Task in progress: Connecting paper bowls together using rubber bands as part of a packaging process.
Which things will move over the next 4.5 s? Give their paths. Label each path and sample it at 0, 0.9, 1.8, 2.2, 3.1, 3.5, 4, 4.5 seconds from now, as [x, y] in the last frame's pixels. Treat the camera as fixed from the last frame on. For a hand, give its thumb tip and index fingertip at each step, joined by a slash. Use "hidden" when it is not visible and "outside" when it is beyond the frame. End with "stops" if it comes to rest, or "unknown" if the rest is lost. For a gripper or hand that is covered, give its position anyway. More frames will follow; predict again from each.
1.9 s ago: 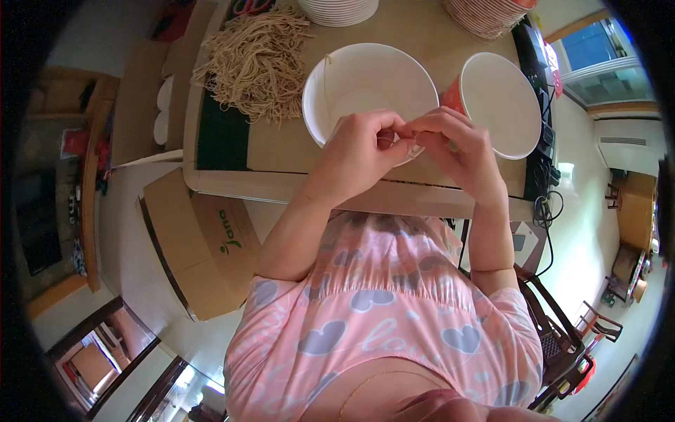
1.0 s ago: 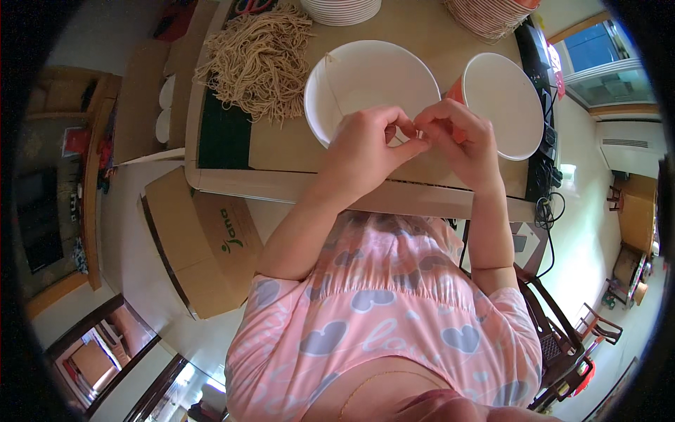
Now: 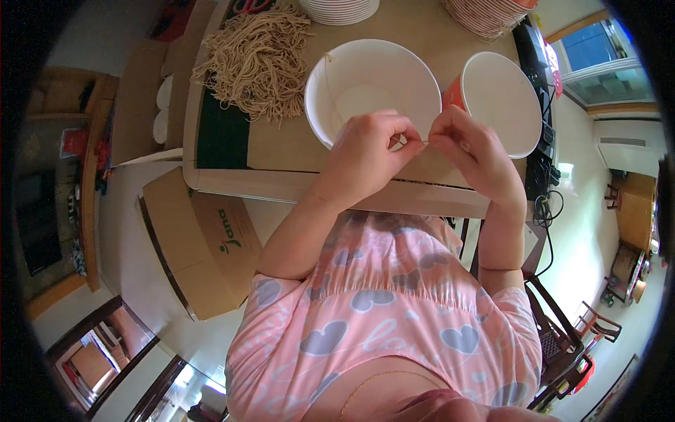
orange paper bowl with white interior: [372, 91] [367, 87] [355, 83] [357, 81] [355, 81] [357, 82] stops
tan string: [425, 142] [415, 129] [405, 127] stops
left hand: [421, 145]/[409, 138] [408, 145]/[413, 141] [400, 125]/[398, 131] [395, 117]/[398, 122] [395, 128]/[389, 124] [395, 130]/[394, 121] [392, 125]/[393, 115] [394, 129]/[394, 123]
right hand: [438, 139]/[436, 132] [426, 114]/[423, 112] [407, 138]/[412, 130] [408, 135]/[408, 122] [406, 127]/[410, 122] stops

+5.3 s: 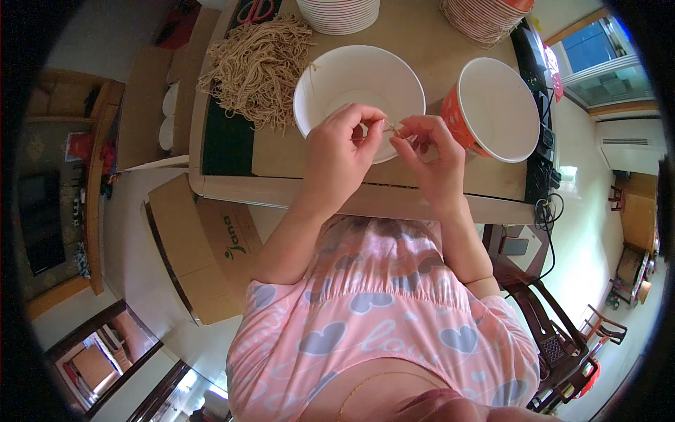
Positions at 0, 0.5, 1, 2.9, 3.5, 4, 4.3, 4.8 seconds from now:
left hand: [378, 122]/[380, 116] [384, 132]/[387, 121] [385, 132]/[387, 123] [375, 120]/[372, 108] [384, 138]/[394, 121] [380, 132]/[380, 125] [378, 120]/[378, 117] [379, 129]/[376, 126]
right hand: [396, 139]/[405, 126] [398, 136]/[402, 129] [399, 136]/[404, 131] [399, 138]/[406, 131] [400, 140]/[404, 132] [401, 138]/[406, 132] [397, 143]/[402, 139] [409, 134]/[411, 126]

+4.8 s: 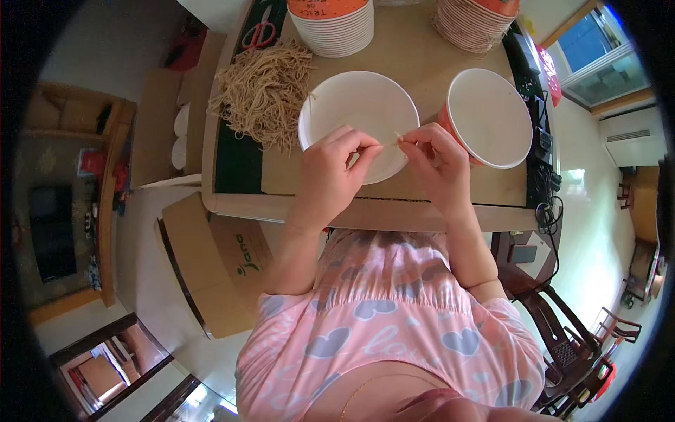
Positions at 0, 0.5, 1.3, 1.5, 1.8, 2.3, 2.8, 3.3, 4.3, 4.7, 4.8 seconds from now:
orange paper bowl with white interior: [359, 118] [357, 115] [352, 154] [351, 146] [351, 158] [349, 153] [356, 179] [350, 232] [383, 262] [401, 263] [404, 261]
tan string: [392, 141] [411, 150] [399, 107] [394, 110] [371, 112] [404, 129] [409, 152] [344, 161] [362, 205] [394, 259] [407, 255]
left hand: [374, 146]/[371, 143] [393, 143]/[396, 145] [387, 97]/[392, 103] [365, 114]/[376, 101] [326, 109]/[339, 98] [303, 122]/[315, 123] [311, 145]/[325, 144] [323, 147]/[330, 153] [335, 164]/[344, 149] [156, 399]/[173, 400] [152, 397]/[171, 401]
right hand: [403, 148]/[405, 141] [415, 158]/[420, 146] [404, 131]/[410, 110] [399, 123]/[406, 105] [385, 104]/[388, 94] [383, 114]/[379, 113] [381, 128]/[371, 123] [378, 170]/[365, 169] [404, 184]/[396, 182] [444, 184]/[445, 178] [451, 182]/[454, 181]

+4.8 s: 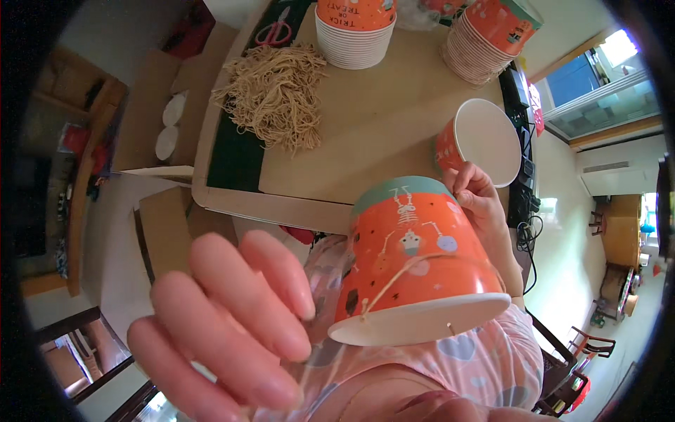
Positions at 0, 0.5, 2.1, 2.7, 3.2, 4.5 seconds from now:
orange paper bowl with white interior: [413, 264] [598, 71] [500, 20] [502, 23] [511, 35] [511, 35]
left hand: outside outside [301, 271]/[192, 273] [278, 176]/[274, 165] [299, 169]/[300, 159] [357, 227]/[358, 217]
right hand: [462, 195]/[464, 195] [608, 133]/[607, 123] [513, 9]/outside [521, 15]/[523, 7] [511, 78]/[517, 59] [366, 238]/[362, 207]

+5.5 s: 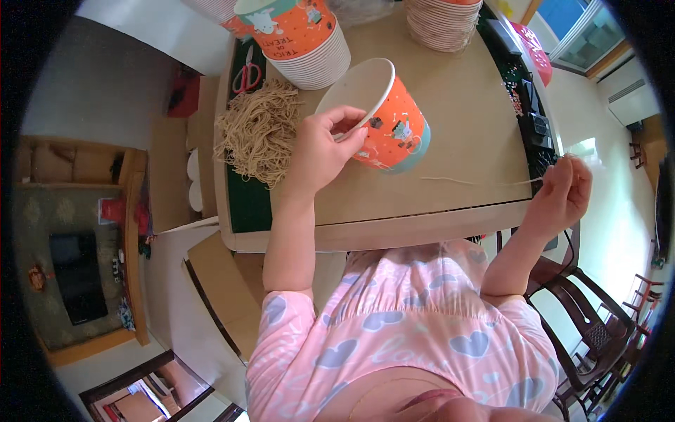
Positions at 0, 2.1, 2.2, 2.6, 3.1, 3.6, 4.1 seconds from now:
orange paper bowl with white interior: [374, 116] [360, 123] [362, 122] [383, 121] stops
tan string: [496, 184] [436, 163] [438, 164] [479, 157] [472, 169] stops
left hand: [367, 129]/[368, 119] [378, 144]/[374, 136] [387, 146]/[384, 137] [420, 172]/[411, 191] [414, 192]/[410, 201] [409, 197]/[407, 198] [401, 155]/[409, 148]
right hand: [554, 157]/[559, 155] [441, 127]/[439, 128] [443, 131]/[441, 133] [437, 184]/[441, 178] [423, 200]/[426, 194] [419, 200]/[422, 197] [414, 167]/[416, 164]

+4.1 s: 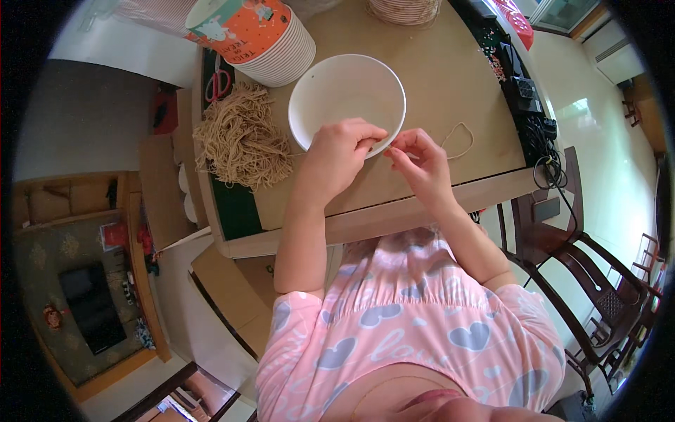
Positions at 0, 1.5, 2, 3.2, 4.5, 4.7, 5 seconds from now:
orange paper bowl with white interior: [347, 104] [339, 111] [341, 106] [324, 106] [310, 119] stops
tan string: [454, 142] [384, 136] [383, 112] hidden [352, 142] [339, 156] [366, 134]
left hand: [372, 140]/[380, 131] [375, 125]/[367, 123] [385, 123]/[376, 127] [371, 152]/[371, 144] [359, 118]/[365, 128] [353, 118]/[362, 122] [356, 131]/[360, 128]
right hand: [390, 151]/[392, 146] [384, 113]/[383, 113] [397, 105]/[377, 82] [383, 107]/[381, 106] [371, 122]/[371, 116] [373, 127]/[365, 116] [373, 128]/[367, 118]

